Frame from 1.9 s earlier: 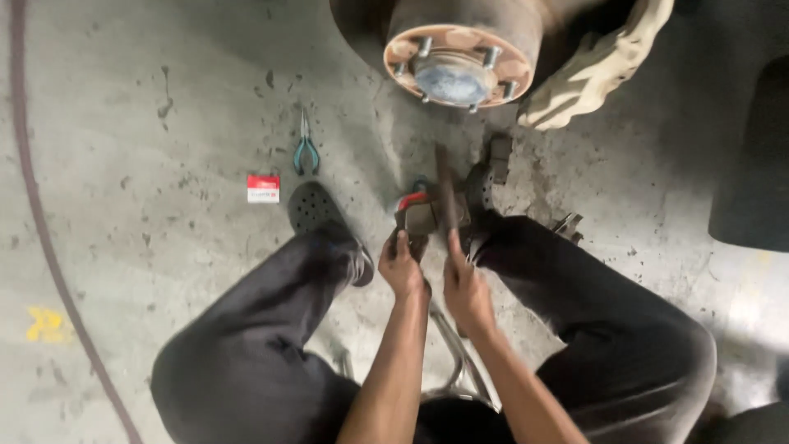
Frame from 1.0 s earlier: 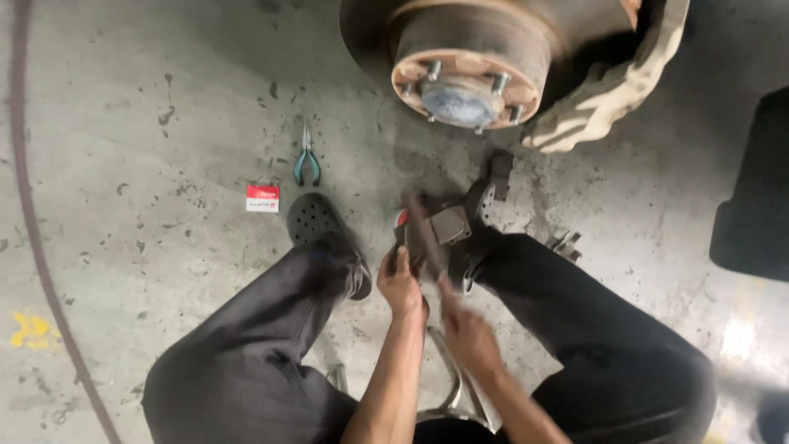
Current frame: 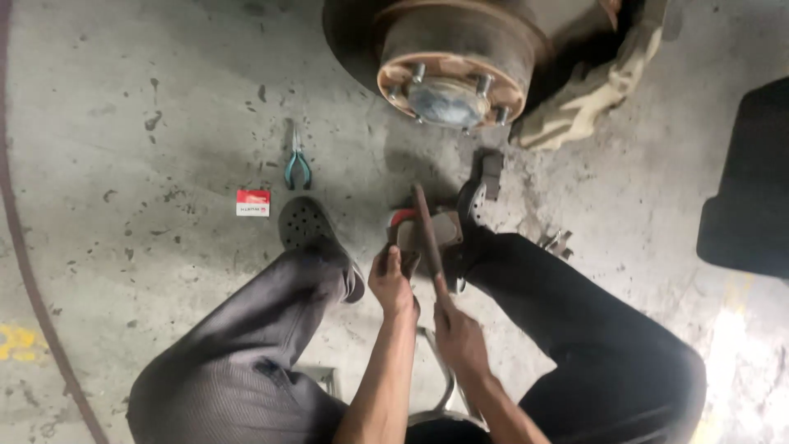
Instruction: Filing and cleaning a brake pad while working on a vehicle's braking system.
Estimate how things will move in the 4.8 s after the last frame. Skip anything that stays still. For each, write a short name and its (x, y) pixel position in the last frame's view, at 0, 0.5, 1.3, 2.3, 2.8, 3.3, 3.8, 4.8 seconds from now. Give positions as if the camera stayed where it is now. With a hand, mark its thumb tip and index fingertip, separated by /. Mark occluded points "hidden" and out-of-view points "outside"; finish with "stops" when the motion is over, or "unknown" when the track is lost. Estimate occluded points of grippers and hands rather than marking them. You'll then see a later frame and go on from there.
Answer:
long metal file with black handle: (439, 276) (511, 263) (497, 283) (470, 218) (473, 232) (440, 260) (427, 267) (413, 268)
dark grey brake pad: (429, 232) (438, 234) (499, 274) (416, 245) (408, 242) (410, 246) (410, 240) (405, 240)
left hand: (393, 244)/(397, 242) (398, 250)/(401, 245) (426, 311)/(424, 292) (387, 270)/(389, 262) (399, 254)/(399, 250) (400, 253)/(405, 250) (392, 247)/(401, 246) (389, 251)/(399, 253)
right hand: (445, 291)/(450, 257) (498, 277)/(509, 252) (497, 277)/(494, 270) (451, 229)/(454, 219) (464, 259)/(475, 228) (442, 284)/(439, 254) (435, 284)/(432, 252) (429, 292)/(428, 261)

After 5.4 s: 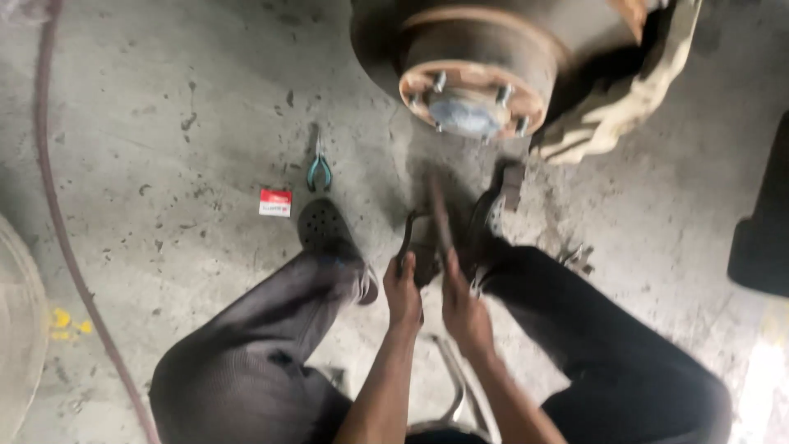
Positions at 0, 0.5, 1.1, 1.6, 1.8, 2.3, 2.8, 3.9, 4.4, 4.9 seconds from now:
long metal file with black handle: (450, 257) (449, 252) (445, 241) (446, 258) (446, 260) (448, 252) (450, 256) (434, 276) (469, 244) (556, 292)
dark grey brake pad: (423, 247) (424, 235) (422, 237) (425, 240) (427, 243) (426, 243) (420, 247) (422, 246) (430, 240) (369, 195)
left hand: (407, 253)/(413, 250) (409, 248)/(414, 245) (407, 254)/(415, 252) (409, 250)/(415, 258) (409, 247)/(415, 256) (406, 247)/(411, 248) (406, 251)/(411, 254) (415, 249)/(416, 245) (419, 251)/(419, 245) (366, 205)/(359, 206)
right hand: (443, 284)/(450, 251) (443, 282)/(452, 252) (441, 290)/(447, 257) (451, 299)/(449, 267) (454, 300)/(449, 269) (448, 294)/(446, 266) (441, 287)/(447, 253) (442, 294)/(442, 261) (465, 273)/(469, 245) (571, 322)/(568, 298)

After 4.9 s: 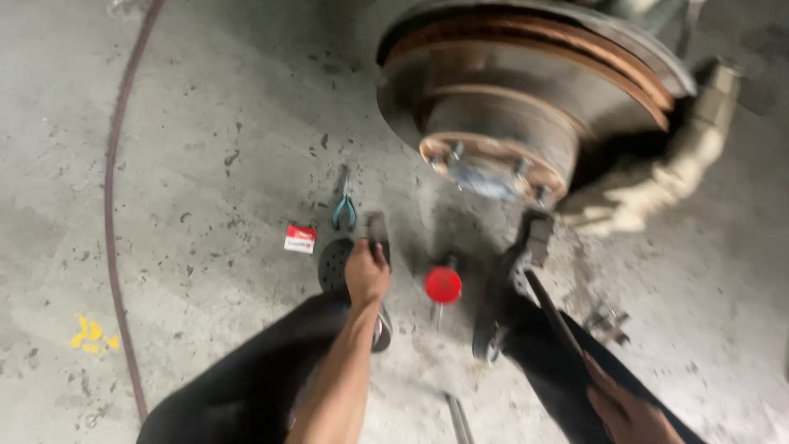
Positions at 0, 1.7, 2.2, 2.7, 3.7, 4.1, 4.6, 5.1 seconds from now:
long metal file with black handle: (579, 352) hidden hidden (561, 339) (496, 303) (495, 308) (496, 310) (505, 303)
dark grey brake pad: (378, 237) hidden hidden hidden (465, 186) stops
dark grey brake pad: (538, 237) hidden hidden (529, 263) (455, 378) (453, 372) (464, 350) (464, 340)
left hand: (376, 245)/(370, 244) (467, 224)/(484, 227) (483, 263)/(489, 258) (484, 275)/(476, 245) (443, 327)/(441, 312) (446, 323)/(434, 317) (456, 360)/(443, 310) (454, 348)/(434, 293)

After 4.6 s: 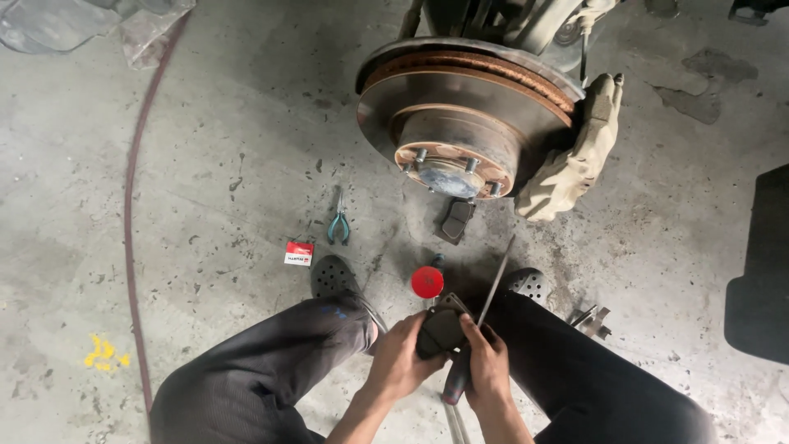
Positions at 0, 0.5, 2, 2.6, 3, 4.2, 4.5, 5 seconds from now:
long metal file with black handle: (482, 316) (489, 309) (452, 313) (436, 298) (444, 319) (444, 293) (449, 294) (452, 307)
dark grey brake pad: (443, 329) (443, 323) (431, 276) (428, 284) (430, 283) (426, 279) (429, 280) (435, 276)
left hand: (446, 359)/(433, 314) (444, 349)/(425, 301) (417, 289)/(420, 292) (414, 293)/(412, 293) (414, 293)/(415, 294) (412, 292)/(414, 293) (413, 290)/(413, 291) (412, 291)/(418, 285)
right hand: (469, 318)/(462, 323) (472, 316)/(461, 319) (452, 345)/(454, 313) (447, 332)/(438, 305) (463, 338)/(451, 308) (444, 333)/(443, 300) (464, 334)/(457, 302) (448, 331)/(454, 299)

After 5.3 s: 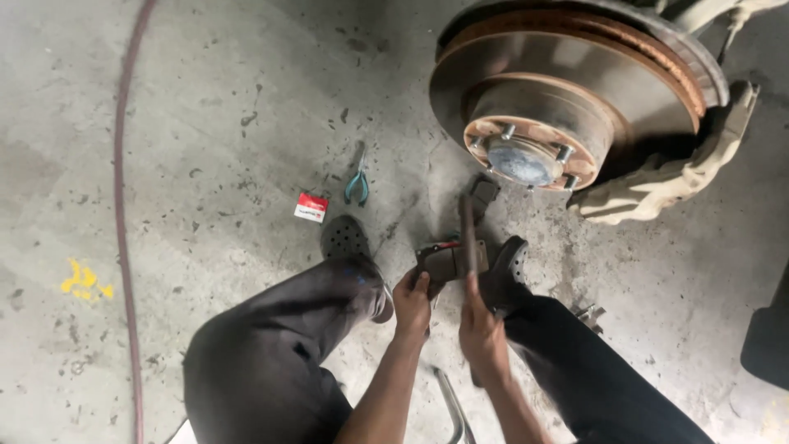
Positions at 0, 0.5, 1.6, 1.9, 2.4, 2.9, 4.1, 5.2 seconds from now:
long metal file with black handle: (472, 282) (482, 285) (462, 273) (458, 299) (456, 289) (461, 281) (451, 295) (481, 278)
right hand: (463, 311)/(470, 278) (466, 330)/(474, 301) (467, 310)/(463, 288) (467, 296)/(470, 270) (457, 310)/(458, 282) (462, 321)/(461, 293) (455, 321)/(457, 286) (465, 325)/(469, 291)

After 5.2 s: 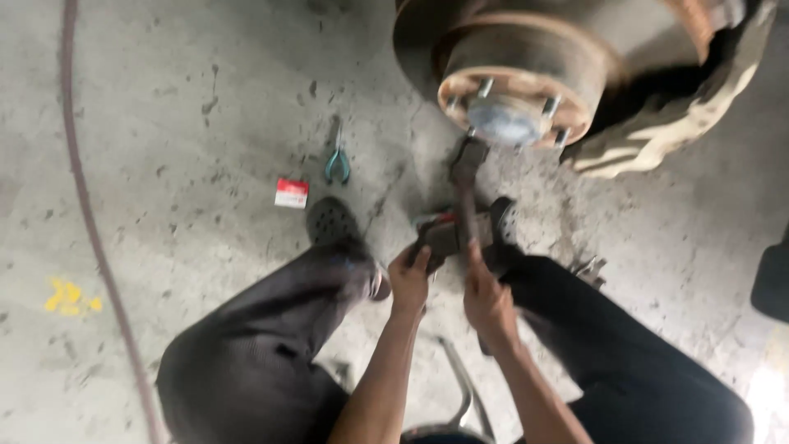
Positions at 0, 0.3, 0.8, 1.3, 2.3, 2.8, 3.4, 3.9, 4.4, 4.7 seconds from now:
long metal file with black handle: (473, 250) (465, 254) (466, 247) (475, 250) (476, 253) (535, 272) (634, 367) (648, 371) (508, 324) (510, 317)
dark grey brake pad: (455, 234) (453, 232) (454, 236) (454, 238) (446, 240) (448, 247) (571, 401) (575, 407) (454, 296) (450, 246)
left hand: (424, 254)/(426, 249) (426, 250)/(428, 244) (426, 255)/(428, 249) (424, 258)/(427, 251) (418, 261)/(420, 253) (415, 259)/(413, 254) (494, 396)/(500, 373) (513, 413)/(506, 380) (454, 285)/(434, 267) (451, 236)/(437, 226)
right hand: (461, 301)/(462, 266) (472, 295)/(469, 265) (474, 290)/(472, 260) (467, 282)/(467, 245) (461, 290)/(467, 257) (526, 278)/(537, 252) (678, 423)/(617, 339) (646, 430)/(637, 348) (481, 352)/(521, 314) (487, 343)/(513, 313)

